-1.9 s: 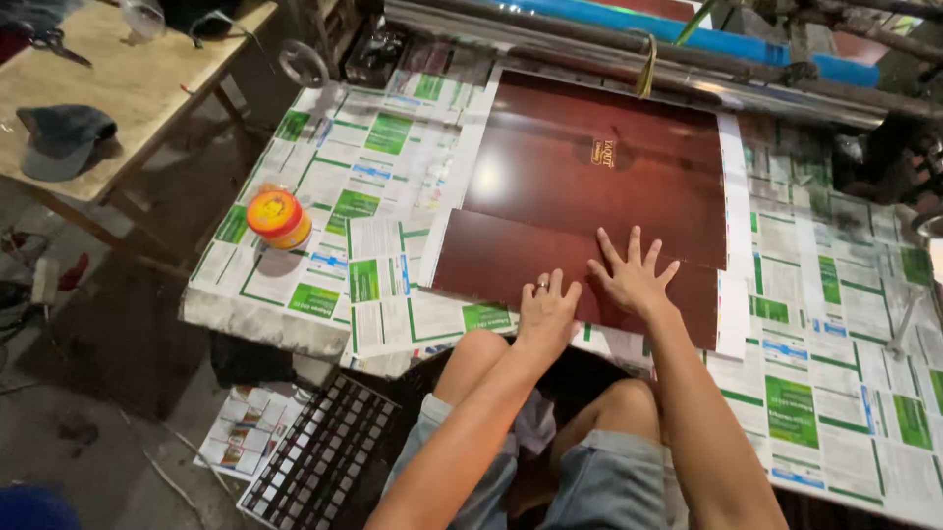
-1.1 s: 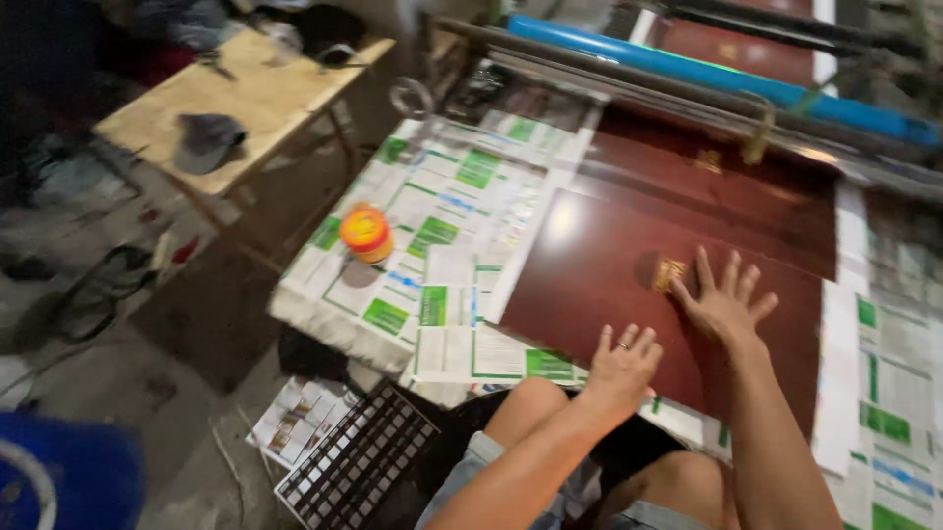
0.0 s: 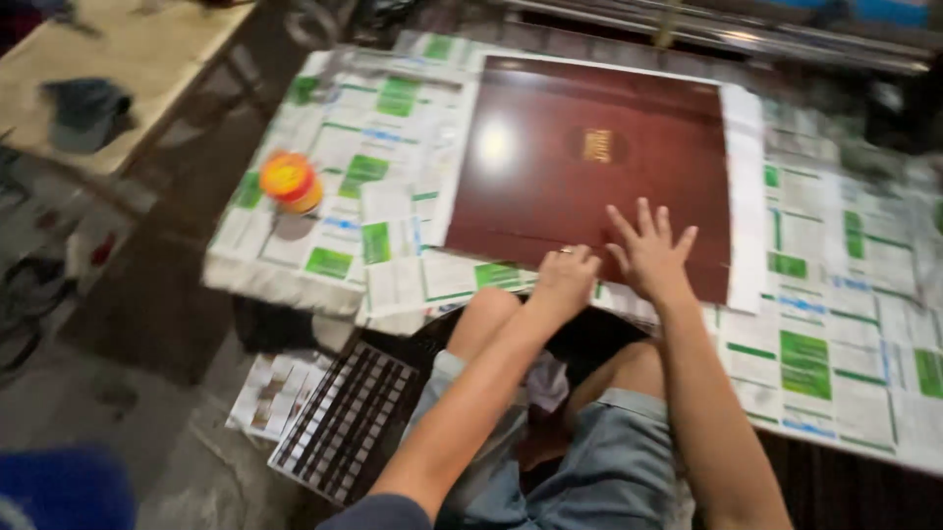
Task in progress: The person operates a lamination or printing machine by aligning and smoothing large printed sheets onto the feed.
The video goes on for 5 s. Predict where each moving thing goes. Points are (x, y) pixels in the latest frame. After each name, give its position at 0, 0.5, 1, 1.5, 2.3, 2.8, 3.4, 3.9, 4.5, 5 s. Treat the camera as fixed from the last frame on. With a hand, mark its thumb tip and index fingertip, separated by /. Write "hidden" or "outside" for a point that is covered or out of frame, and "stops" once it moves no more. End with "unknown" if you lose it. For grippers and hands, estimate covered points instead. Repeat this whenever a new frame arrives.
maroon printed sheet with gold logo: (592, 159) (614, 114) (617, 75) (628, 79) hidden hidden hidden hidden hidden hidden
maroon printed sheet with gold logo: hidden (594, 195) (594, 195) (594, 195) (613, 143) (618, 117) (619, 80) (620, 51) (636, 38) hidden
maroon printed sheet with gold logo: hidden hidden hidden hidden (597, 226) (597, 226) (597, 226) (597, 226) (599, 167) (615, 143)
left hand: (593, 277)/(592, 269) (583, 272)/(581, 239) (578, 278)/(580, 233) (580, 256)/(585, 217) (577, 271)/(587, 248) (581, 266)/(587, 240) (582, 266)/(586, 223) (585, 273)/(587, 226) (594, 261)/(595, 235) (590, 282)/(594, 259)
right hand: (609, 252)/(613, 211) (608, 214)/(621, 182) (612, 173)/(626, 144) (594, 210)/(616, 173) (597, 243)/(603, 206) (597, 219)/(608, 185) (597, 181)/(615, 148) (597, 172)/(622, 140) (616, 276)/(608, 225) (607, 245)/(602, 206)

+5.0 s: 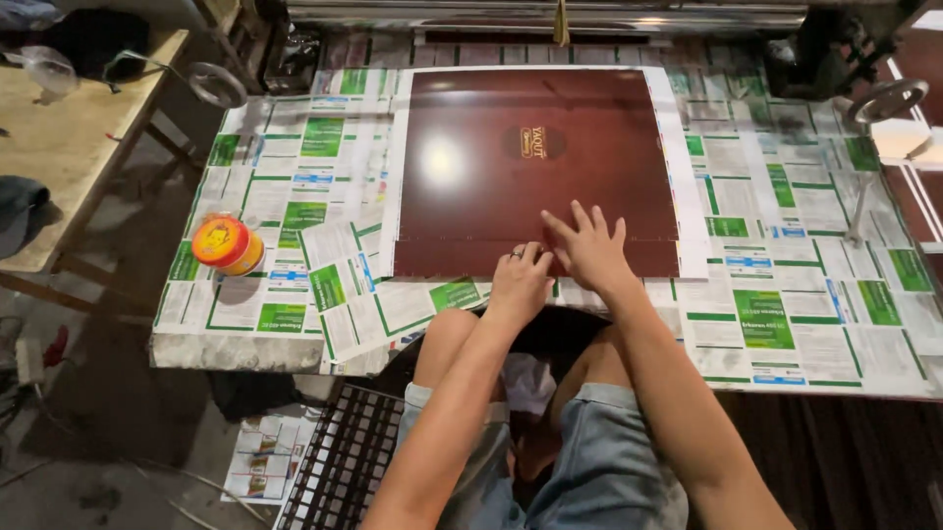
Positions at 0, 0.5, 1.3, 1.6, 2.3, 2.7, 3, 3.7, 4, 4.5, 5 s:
maroon printed sheet with gold logo: (533, 153) (503, 128) (517, 75) (530, 59) (530, 59) hidden hidden hidden hidden hidden hidden
maroon printed sheet with gold logo: (494, 259) (494, 259) (494, 259) (494, 259) (539, 164) (521, 145) (522, 115) (501, 89) (520, 70) (520, 70) hidden
maroon printed sheet with gold logo: hidden hidden hidden hidden (507, 234) (507, 234) (507, 234) (507, 234) (507, 234) (507, 234) (531, 169)
left hand: (551, 283)/(549, 261) (547, 289)/(540, 272) (548, 286)/(541, 240) (542, 283)/(536, 238) (540, 292)/(544, 268) (540, 279)/(535, 261) (537, 279)/(535, 255) (530, 276)/(527, 253) (545, 286)/(537, 254) (543, 293)/(538, 253) (560, 277)/(559, 269)
right hand: (559, 244)/(547, 209) (536, 225)/(547, 182) (536, 188)/(561, 149) (539, 240)/(550, 201) (562, 245)/(558, 216) (542, 257)/(548, 216) (542, 214)/(555, 178) (529, 189)/(548, 151) (542, 240)/(552, 202) (569, 307)/(556, 230) (578, 255)/(566, 224)

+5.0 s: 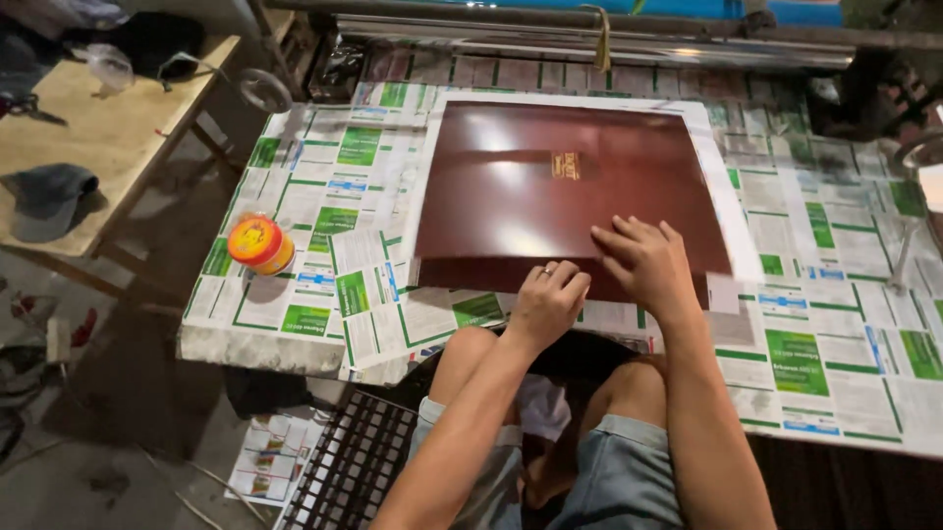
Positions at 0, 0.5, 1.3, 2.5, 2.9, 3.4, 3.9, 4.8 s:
maroon printed sheet with gold logo: (566, 177) (566, 146) (569, 85) hidden hidden hidden hidden hidden
maroon printed sheet with gold logo: (508, 275) (508, 275) (508, 275) (566, 174) (565, 154) (573, 112) (576, 95) hidden
maroon printed sheet with gold logo: hidden hidden hidden (518, 285) (518, 285) (518, 285) (518, 285) (582, 178)
left hand: (585, 285)/(585, 278) (578, 310)/(580, 279) (579, 301)/(578, 272) (578, 312)/(571, 288) (573, 303)/(564, 280) (570, 299)/(561, 275) (559, 302)/(558, 262) (548, 289)/(563, 280)
right hand: (604, 266)/(595, 235) (578, 257)/(583, 221) (581, 202)/(597, 165) (599, 278)/(583, 242) (570, 268)/(580, 230) (573, 212)/(587, 177) (558, 235)/(579, 197) (575, 275)/(568, 238)

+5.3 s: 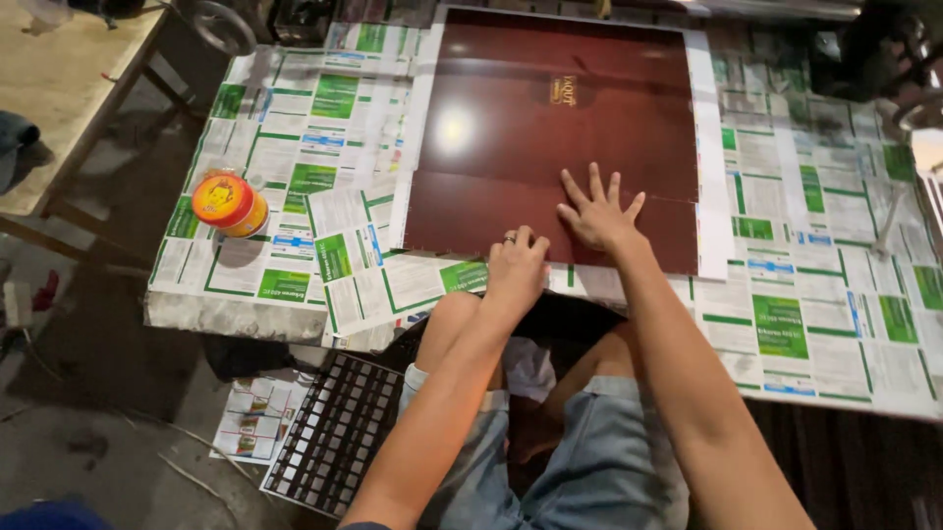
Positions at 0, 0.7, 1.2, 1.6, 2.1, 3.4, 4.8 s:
maroon printed sheet with gold logo: (561, 100) (538, 64) (569, 32) (569, 32) hidden hidden hidden
maroon printed sheet with gold logo: (548, 218) (548, 218) (548, 218) (561, 149) (561, 141) (565, 40) hidden
maroon printed sheet with gold logo: hidden hidden hidden hidden hidden (554, 173) (562, 124)
left hand: (545, 270)/(543, 250) (538, 271)/(536, 245) (546, 259)/(547, 248) (572, 255)/(580, 234) (554, 267)/(551, 252) (551, 264)/(553, 237) (563, 268)/(557, 259)
right hand: (558, 208)/(565, 172) (554, 165)/(564, 130) (575, 280)/(572, 206) (592, 237)/(583, 201) (566, 250)/(568, 209) (553, 192)/(576, 148) (565, 233)/(567, 196)

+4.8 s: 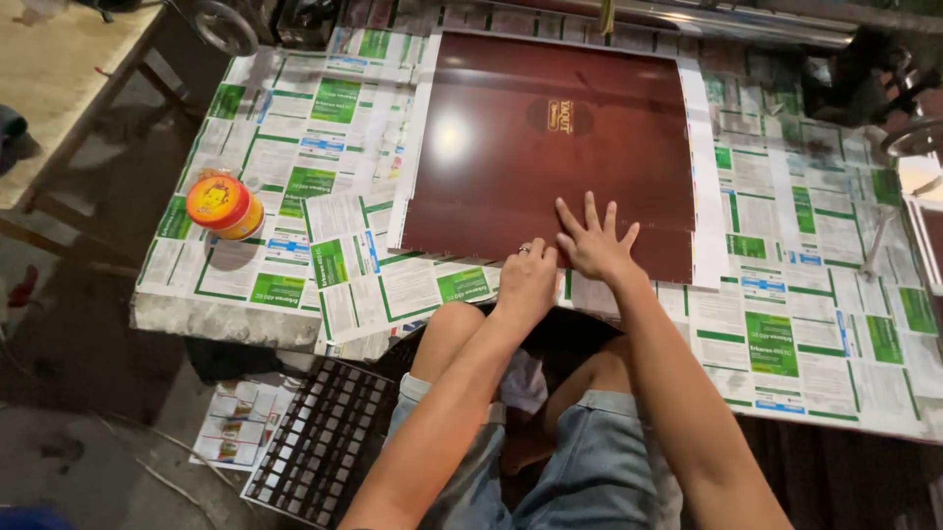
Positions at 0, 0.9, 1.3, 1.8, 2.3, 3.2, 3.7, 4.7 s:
maroon printed sheet with gold logo: (558, 130) (554, 57) (579, 39) (579, 39) hidden hidden hidden hidden
maroon printed sheet with gold logo: (538, 238) (538, 238) (538, 238) (566, 147) (558, 143) (562, 67) (569, 49) hidden
maroon printed sheet with gold logo: hidden hidden hidden hidden hidden (553, 173) (553, 173) (562, 132)
left hand: (555, 273)/(550, 264) (558, 271)/(552, 241) (545, 267)/(546, 236) (553, 260)/(560, 248) (550, 274)/(549, 258) (545, 263)/(549, 251) (545, 257)/(549, 235) (557, 268)/(550, 252)
right hand: (557, 239)/(561, 202) (547, 172)/(569, 134) (558, 252)/(566, 208) (588, 240)/(582, 206) (557, 256)/(557, 219) (555, 172)/(572, 138) (562, 245)/(568, 207) (559, 246)/(559, 211)

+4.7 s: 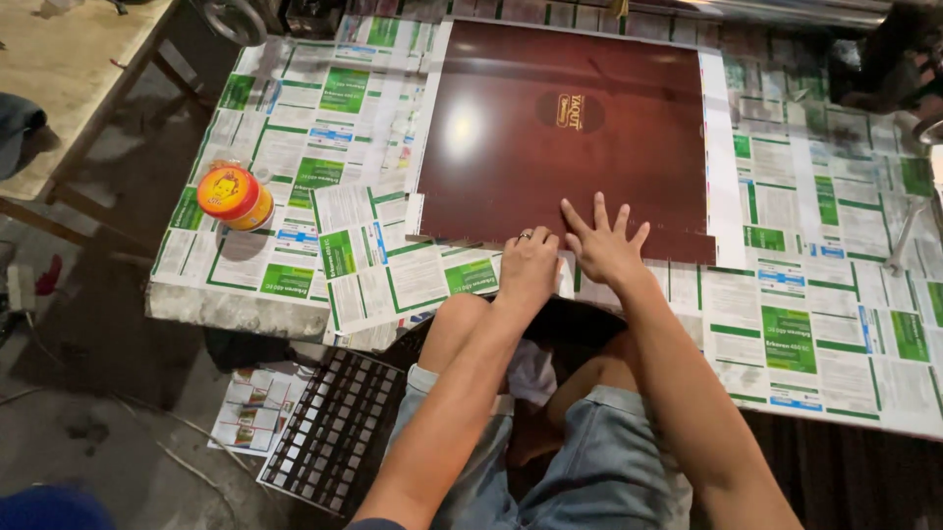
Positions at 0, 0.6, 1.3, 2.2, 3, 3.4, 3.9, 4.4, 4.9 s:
maroon printed sheet with gold logo: (569, 124) (568, 78) (573, 45) hidden hidden hidden hidden hidden hidden
maroon printed sheet with gold logo: (553, 225) (553, 225) (553, 225) (576, 136) (572, 77) (567, 63) (577, 37) (577, 37) hidden
maroon printed sheet with gold logo: hidden hidden hidden hidden (542, 163) (542, 163) (542, 163) (570, 136) (562, 107)
left hand: (561, 263)/(554, 247) (564, 263)/(555, 246) (548, 254)/(549, 218) (555, 253)/(552, 211) (557, 267)/(546, 220) (543, 252)/(547, 225) (545, 241)/(548, 224) (559, 264)/(557, 245) (557, 263)/(555, 247)
right hand: (565, 241)/(565, 205) (562, 187)/(572, 151) (562, 217)/(575, 174) (569, 250)/(575, 212) (568, 183)/(582, 149) (562, 172)/(583, 137) (589, 264)/(581, 201) (586, 236)/(583, 197) (564, 216)/(575, 178)

